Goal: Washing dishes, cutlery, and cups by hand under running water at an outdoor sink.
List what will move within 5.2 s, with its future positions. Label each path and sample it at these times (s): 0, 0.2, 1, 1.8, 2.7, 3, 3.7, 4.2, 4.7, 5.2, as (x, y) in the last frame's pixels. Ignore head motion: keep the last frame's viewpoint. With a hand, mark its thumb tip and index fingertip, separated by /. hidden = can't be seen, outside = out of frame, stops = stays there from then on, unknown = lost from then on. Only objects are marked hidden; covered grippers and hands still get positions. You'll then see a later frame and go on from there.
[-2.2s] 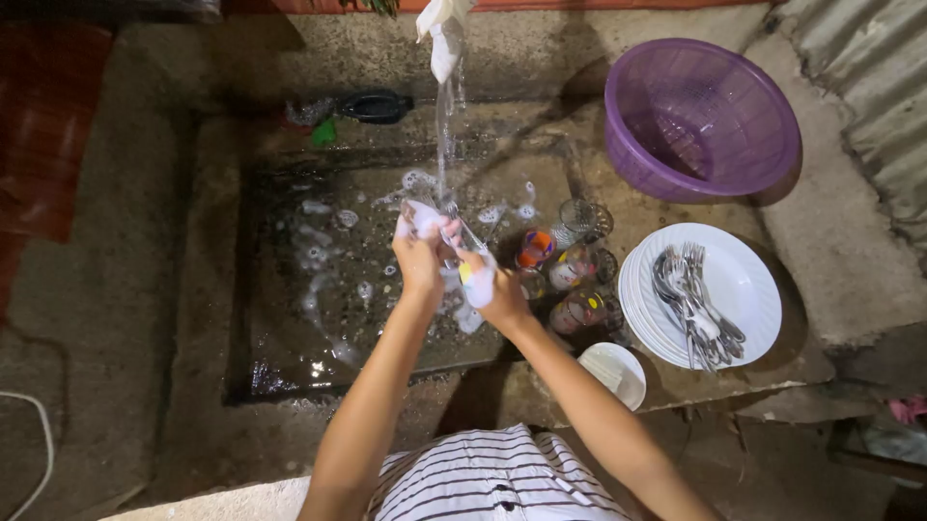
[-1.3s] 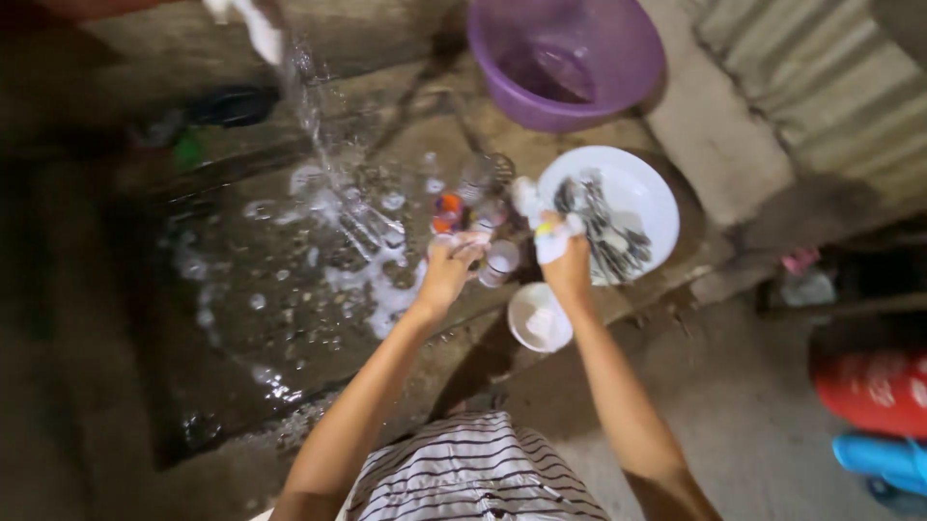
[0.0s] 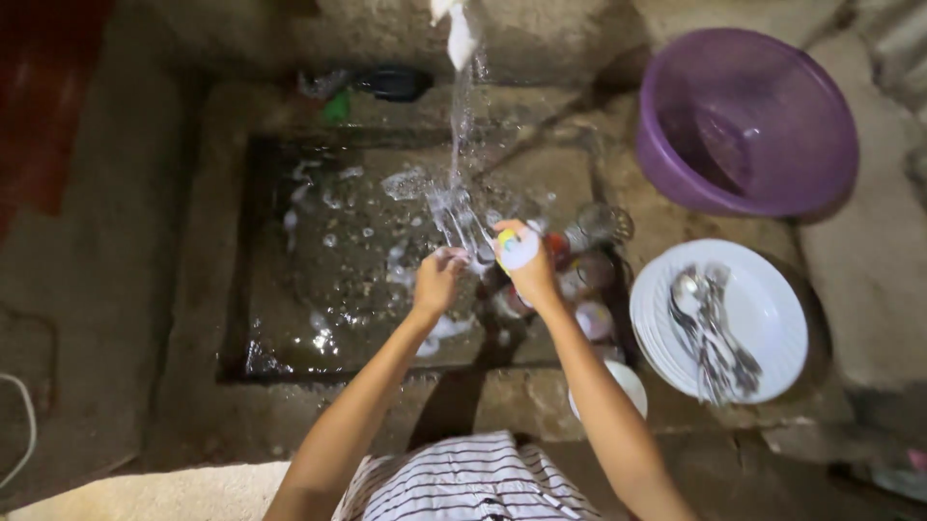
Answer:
yellow and green sponge: (510, 243) (497, 241) (503, 239) (498, 226) (514, 218) (511, 219) (500, 250) (484, 259) (479, 294) (506, 279)
metal fork: hidden hidden (436, 230) (477, 259) (481, 245) (488, 241) (493, 217) (463, 226) (448, 248) (481, 243)
left hand: (459, 259)/(464, 253) (446, 247)/(441, 245) (445, 232)/(438, 234) (477, 290)/(482, 272) (472, 273)/(479, 255) (479, 270)/(481, 263) (479, 272)/(479, 269) (466, 231)/(461, 245) (428, 214)/(426, 232) (482, 254)/(481, 253)
right hand: (492, 245)/(495, 231) (479, 240)/(479, 230) (486, 238)/(489, 226) (486, 221)/(490, 213) (491, 218)/(488, 211) (499, 214)/(493, 200) (490, 226)/(480, 222) (466, 256)/(473, 238) (458, 270)/(464, 277) (497, 275)/(487, 261)

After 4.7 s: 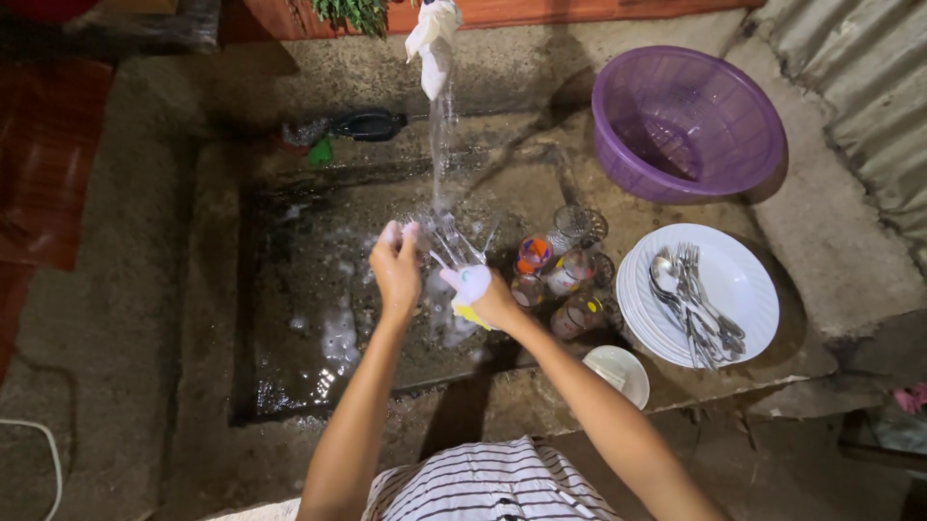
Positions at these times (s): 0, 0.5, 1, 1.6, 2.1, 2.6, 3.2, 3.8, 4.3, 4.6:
yellow and green sponge: (468, 298) (492, 280) (678, 299) (654, 290) (519, 246) (512, 242) (479, 166) (437, 179) (493, 205) (488, 218)
metal fork: (435, 256) (465, 249) (668, 280) hidden hidden hidden hidden hidden hidden hidden
metal fork: hidden hidden hidden hidden hidden (445, 238) (416, 204) (431, 218) (482, 242) (479, 234)
left hand: (413, 225)/(413, 242) (467, 259)/(466, 259) (563, 281)/(562, 284) (539, 278)/(540, 281) (459, 271)/(455, 270) (452, 242)/(441, 241) (421, 207)/(424, 216) (437, 208)/(445, 217) (485, 245)/(487, 259) (482, 254)/(484, 241)
right hand: (446, 277)/(452, 283) (483, 277)/(472, 265) (677, 286)/(671, 282) (652, 277)/(657, 265) (502, 232)/(502, 228) (498, 229)/(497, 227) (483, 145)/(480, 143) (426, 150)/(428, 150) (468, 208)/(483, 208) (464, 222)/(482, 196)

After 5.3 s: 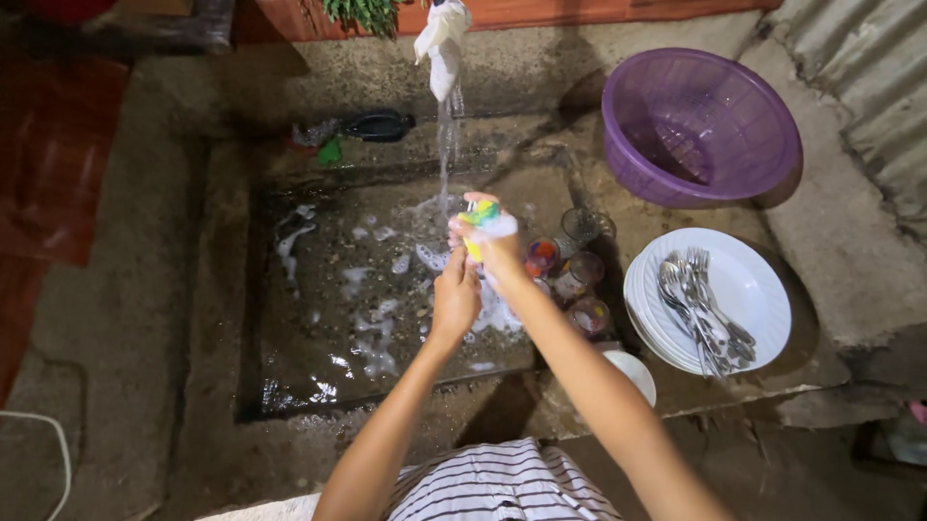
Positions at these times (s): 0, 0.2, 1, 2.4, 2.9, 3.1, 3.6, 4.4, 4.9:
yellow and green sponge: (479, 223) (481, 218) (476, 254) (529, 255) (694, 294) (701, 308) (658, 268) (560, 230) (571, 232)
metal fork: (469, 239) (468, 247) (461, 260) (507, 230) (703, 283) (707, 286) hidden hidden hidden
left hand: (471, 259)/(476, 250) (471, 271)/(475, 265) (460, 265)/(465, 257) (502, 245)/(499, 244) (583, 282)/(580, 279) (588, 289)/(588, 283) (554, 272)/(552, 265) (502, 258)/(487, 259) (497, 253)/(485, 249)
right hand: (456, 222)/(466, 199) (464, 211)/(470, 213) (462, 245)/(464, 243) (519, 246)/(516, 236) (696, 291)/(691, 279) (700, 309)/(692, 293) (642, 269)/(641, 257) (543, 228)/(545, 221) (555, 231)/(558, 225)

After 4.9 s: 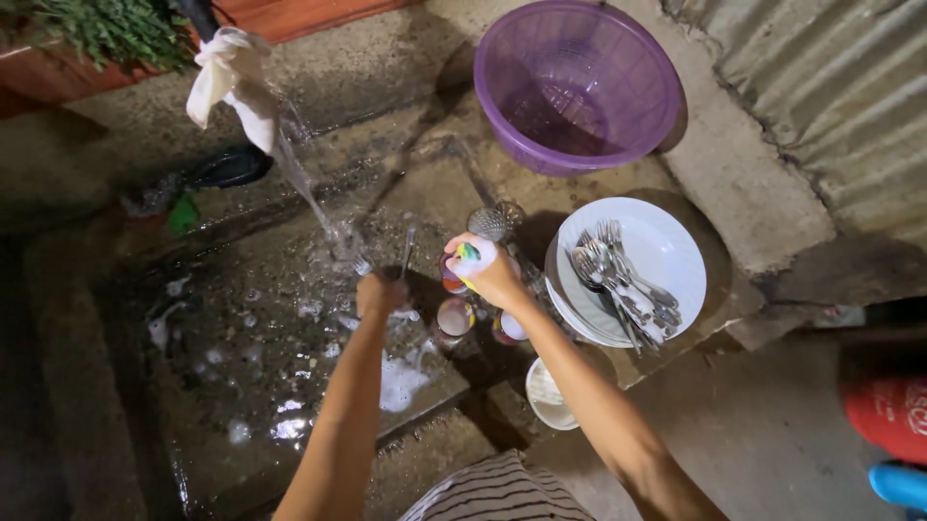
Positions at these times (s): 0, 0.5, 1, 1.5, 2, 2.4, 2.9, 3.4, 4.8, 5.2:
yellow and green sponge: (466, 259) (442, 258) (375, 221) (302, 161) (379, 252) (548, 337) (546, 391) (542, 384) (305, 296) (350, 255)
metal fork: (372, 281) (364, 280) (294, 271) (275, 260) (337, 279) (466, 320) (475, 338) (470, 345) (326, 336) (325, 323)
left hand: (403, 279)/(390, 276) (375, 275)/(371, 274) (296, 293)/(310, 307) (286, 286)/(297, 284) (340, 304)/(349, 308) (448, 349)/(458, 351) (467, 354)/(475, 354) (465, 351)/(477, 355) (329, 356)/(333, 331) (340, 349)/(348, 350)
right hand: (448, 263)/(450, 253) (420, 263)/(420, 254) (366, 191)/(363, 201) (290, 130)/(289, 137) (359, 228)/(358, 226) (526, 341)/(545, 323) (538, 401)/(541, 372) (536, 393)/(535, 371) (284, 321)/(304, 280) (333, 247)/(336, 243)

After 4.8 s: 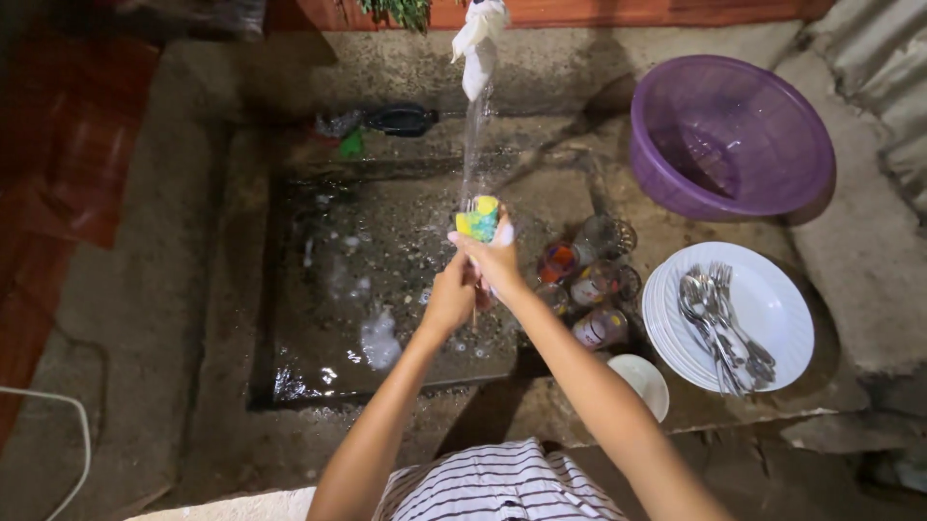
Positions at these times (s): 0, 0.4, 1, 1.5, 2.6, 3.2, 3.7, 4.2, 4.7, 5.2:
yellow and green sponge: (479, 219) (515, 203) (481, 236) (485, 256) (503, 273) (695, 296) (677, 282) (575, 225) (573, 227) (562, 221)
metal fork: (475, 260) (479, 249) (468, 242) (468, 249) (486, 264) (714, 289) hidden hidden hidden hidden
metal fork: (492, 242) (492, 242) (492, 242) (492, 242) (492, 242) (492, 242) (492, 242) (492, 242) (497, 230) (491, 209)
left hand: (472, 277)/(481, 259) (483, 274)/(488, 277) (464, 232)/(467, 235) (448, 217)/(446, 227) (468, 232)/(478, 251) (596, 286)/(595, 290) (563, 280)/(567, 283) (502, 256)/(497, 256) (502, 249)/(478, 249) (482, 218)/(478, 220)
right hand: (458, 232)/(483, 206) (507, 192)/(507, 190) (470, 248)/(468, 242) (467, 267)/(473, 272) (498, 289)/(501, 257) (698, 311)/(708, 285) (677, 296)/(690, 269) (562, 239)/(582, 220) (560, 235)/(575, 219) (546, 231)/(562, 224)

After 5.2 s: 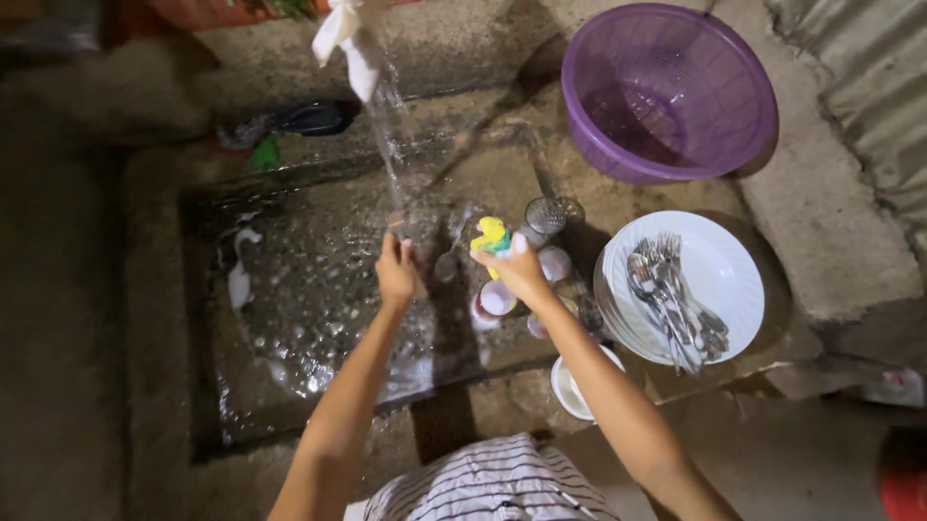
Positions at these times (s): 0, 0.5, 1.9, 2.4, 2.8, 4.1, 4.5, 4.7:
yellow and green sponge: (491, 237) (445, 258) (424, 268) (424, 268) (418, 297) (669, 321) (624, 301) (562, 279)
metal fork: (403, 246) (431, 281) (405, 279) (398, 268) (384, 279) (661, 295) hidden hidden
left hand: (406, 241)/(402, 244) (436, 294)/(437, 271) (397, 299)/(398, 289) (389, 267)/(387, 284) (362, 258)/(368, 279) (539, 296)/(541, 286) (508, 286)/(514, 280) (471, 278)/(474, 269)
right hand: (474, 253)/(493, 240) (414, 268)/(438, 219) (399, 267)/(396, 260) (407, 278)/(405, 274) (396, 308)/(411, 306) (671, 319)/(671, 304) (625, 303)/(626, 284) (547, 284)/(554, 265)

